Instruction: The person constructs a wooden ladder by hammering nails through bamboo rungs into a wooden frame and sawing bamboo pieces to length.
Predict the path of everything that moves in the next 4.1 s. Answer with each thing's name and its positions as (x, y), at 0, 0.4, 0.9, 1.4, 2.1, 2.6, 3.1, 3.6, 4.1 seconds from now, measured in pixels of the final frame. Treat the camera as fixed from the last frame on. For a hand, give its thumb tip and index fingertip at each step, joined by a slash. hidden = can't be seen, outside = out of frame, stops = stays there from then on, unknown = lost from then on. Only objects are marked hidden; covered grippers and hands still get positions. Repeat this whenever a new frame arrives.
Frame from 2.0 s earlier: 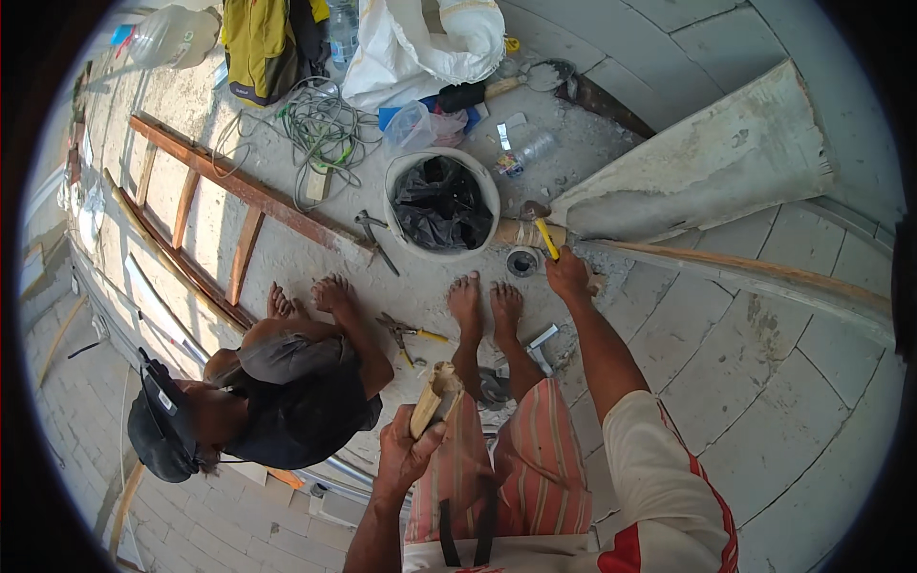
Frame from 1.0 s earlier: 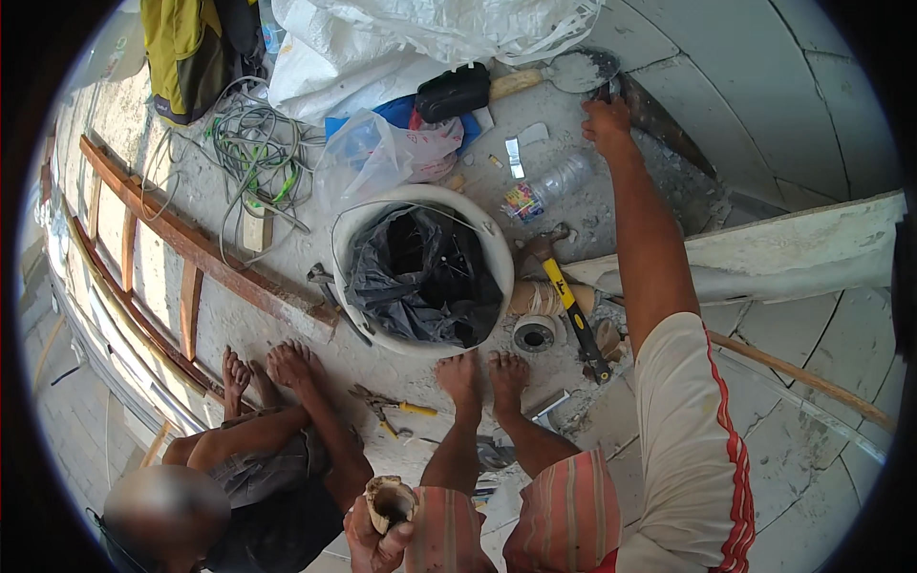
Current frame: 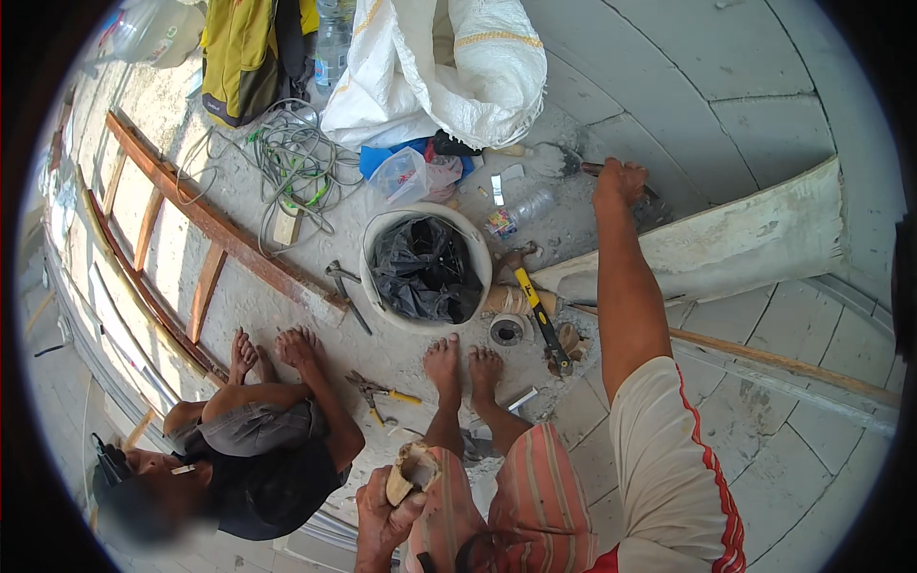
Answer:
dark handsaw: (619, 176) (638, 205) (639, 384) (604, 504) outside (345, 564) (280, 567) hidden hidden
long bamboo pole: (410, 476) outside outside outside outside hidden hidden hidden hidden
left hand: (426, 491)/(407, 475) outside/(417, 559) outside outside unknown
right hand: (614, 156)/(631, 168) (633, 182)/(653, 187) (691, 347)/(711, 327) (632, 467)/(635, 454) outside (377, 572)/(391, 565) (304, 572)/(317, 570) (222, 521)/(233, 523) (181, 483)/(190, 489)

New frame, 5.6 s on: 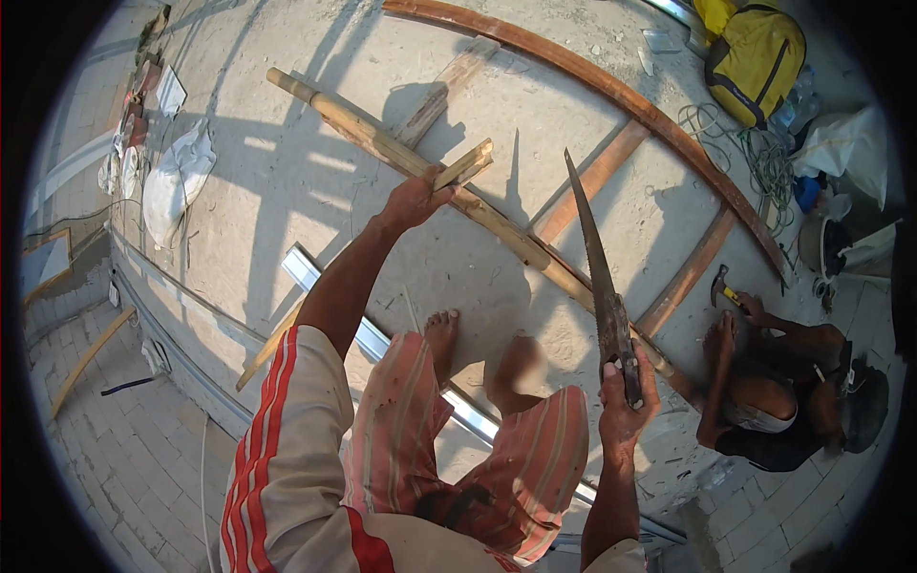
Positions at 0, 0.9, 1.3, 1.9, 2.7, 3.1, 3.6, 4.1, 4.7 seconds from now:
dark handsaw: (605, 286) (547, 225) (481, 206) (453, 185) (460, 197) (451, 177) (469, 206) (465, 204) (438, 153)
long bamboo pole: (351, 258) (365, 250) (362, 245) (359, 250) (368, 244) stops
left hand: (458, 189)/(445, 172) (436, 212)/(423, 200) (436, 203)/(422, 188) (437, 203)/(425, 189) (430, 203)/(422, 197) (430, 204)/(423, 198) (433, 203)/(420, 196) (424, 204)/(418, 196) (431, 200)/(419, 193)
right hand: (610, 367)/(632, 345) (559, 289)/(576, 269) (500, 266)/(517, 239) (473, 232)/(484, 207) (484, 256)/(494, 227) (472, 230)/(483, 203) (495, 258)/(504, 230) (494, 246)/(497, 219) (464, 199)/(475, 172)

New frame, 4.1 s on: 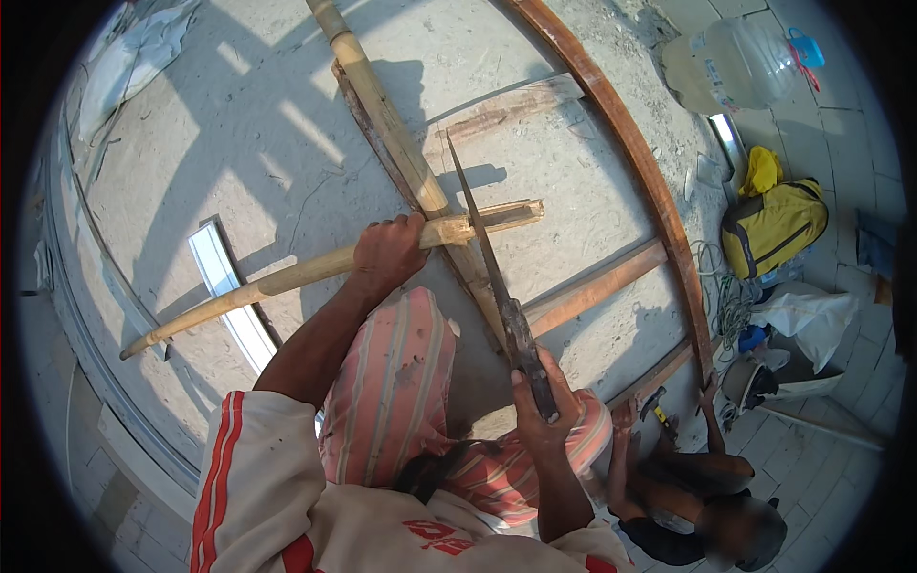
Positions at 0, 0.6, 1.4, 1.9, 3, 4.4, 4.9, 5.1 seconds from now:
dark handsaw: (500, 291) (503, 211) (511, 308) (486, 204) (506, 290) (484, 226) (502, 294) (497, 278)
right hand: (519, 361)/(538, 331) (514, 295)/(537, 262) (524, 396)/(546, 369) (498, 268)/(521, 241) (516, 374)/(539, 347) (498, 320)/(517, 288) (518, 369)/(537, 338) (513, 359)/(535, 327)

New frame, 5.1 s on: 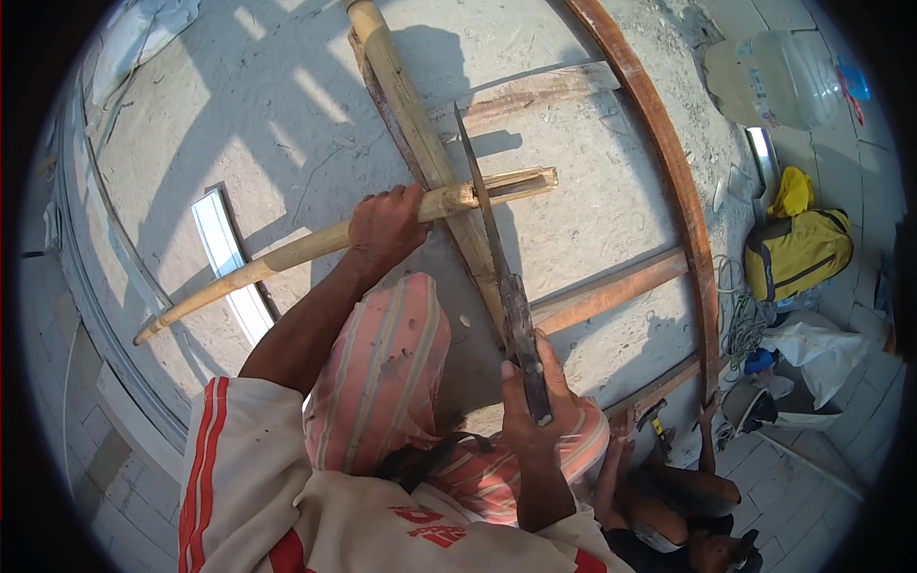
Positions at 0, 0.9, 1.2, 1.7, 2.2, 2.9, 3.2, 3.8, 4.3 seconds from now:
dark handsaw: (504, 278) (488, 218) (497, 225) (487, 245) (512, 353) (558, 300) (490, 186) (501, 252) (512, 291)
left hand: (429, 221)/(417, 205) (433, 227)/(418, 213) (427, 220)/(415, 207) (416, 236)/(405, 222) (429, 227)/(412, 214) (426, 202)/(408, 189) (426, 206)/(413, 190) (424, 203)/(407, 190) (419, 205)/(403, 192)
right hand: (512, 366)/(539, 335) (500, 305)/(523, 274) (503, 307)/(524, 279) (494, 332)/(515, 302) (516, 427)/(536, 404) (563, 424)/(605, 400) (506, 265)/(532, 233) (518, 344)/(537, 316) (520, 383)/(546, 354)

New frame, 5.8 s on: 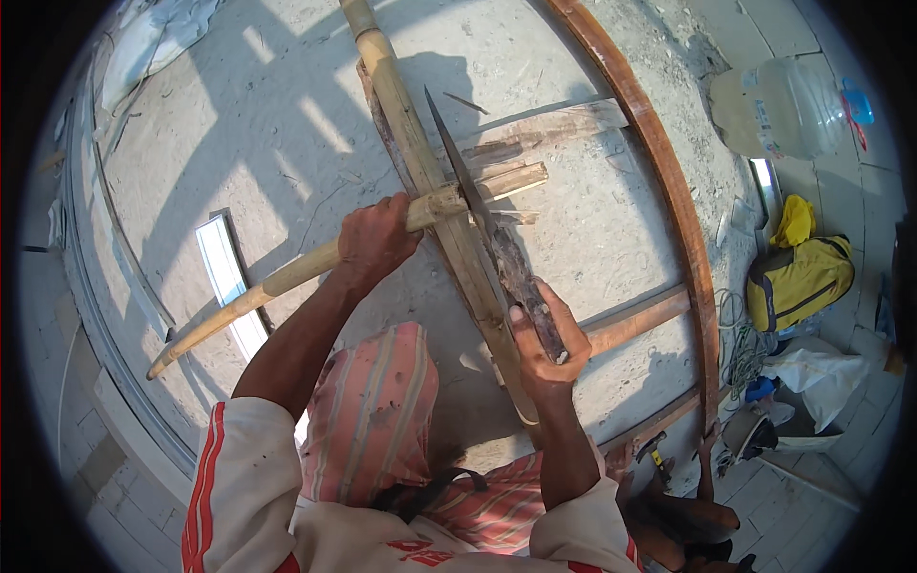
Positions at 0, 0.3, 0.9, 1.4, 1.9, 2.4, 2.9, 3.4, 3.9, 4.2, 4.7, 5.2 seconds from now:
dark handsaw: (494, 238) (495, 266) (486, 302) (482, 230) (470, 211) (501, 322) (532, 301) (489, 257) (462, 207) (523, 298) (598, 416) (605, 531)
long bamboo pole: (325, 258) (317, 261) (317, 258) (325, 262) (326, 262) (325, 261) (325, 260) (319, 261) (312, 266) (308, 265) (353, 229) (274, 272)
left hand: (414, 229)/(400, 214) (402, 218)/(386, 203) (397, 225)/(380, 214) (411, 236)/(396, 224) (413, 235)/(397, 224) (409, 232)/(393, 219) (414, 226)/(396, 212) (408, 234)/(395, 218) (411, 230)/(396, 214) (406, 233)/(393, 217) (405, 210)/(388, 193) (416, 210)/(396, 184)
right hand: (516, 315)/(537, 287) (521, 341)/(534, 307) (500, 375)/(520, 344) (507, 325)/(527, 290) (484, 310)/(503, 273) (518, 408)/(539, 383) (534, 393)/(559, 362) (520, 351)/(541, 313) (492, 289)/(507, 258) (533, 391)/(558, 365) (574, 497)/(593, 474) (575, 570)/(589, 560)

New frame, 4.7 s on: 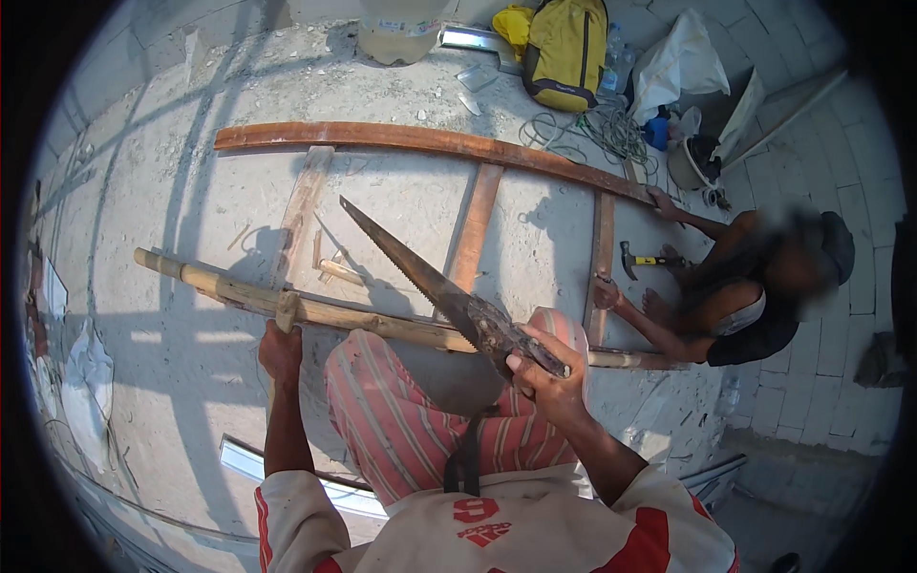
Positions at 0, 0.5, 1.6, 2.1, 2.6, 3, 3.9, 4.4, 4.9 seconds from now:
dark handsaw: (451, 301) (637, 352) (627, 336) (648, 392) (667, 456) outside (169, 559) (188, 482) (205, 431)
long bamboo pole: (284, 365) (274, 430) hidden hidden (85, 246) (175, 157) (282, 132) (283, 154) (251, 142)
right hand: (512, 360)/(515, 332) (660, 402)/(664, 383) (652, 375)/(652, 363) (679, 422)/(671, 406) (682, 481)/(681, 477) outside outside (180, 509)/(189, 513) (177, 460)/(194, 466)

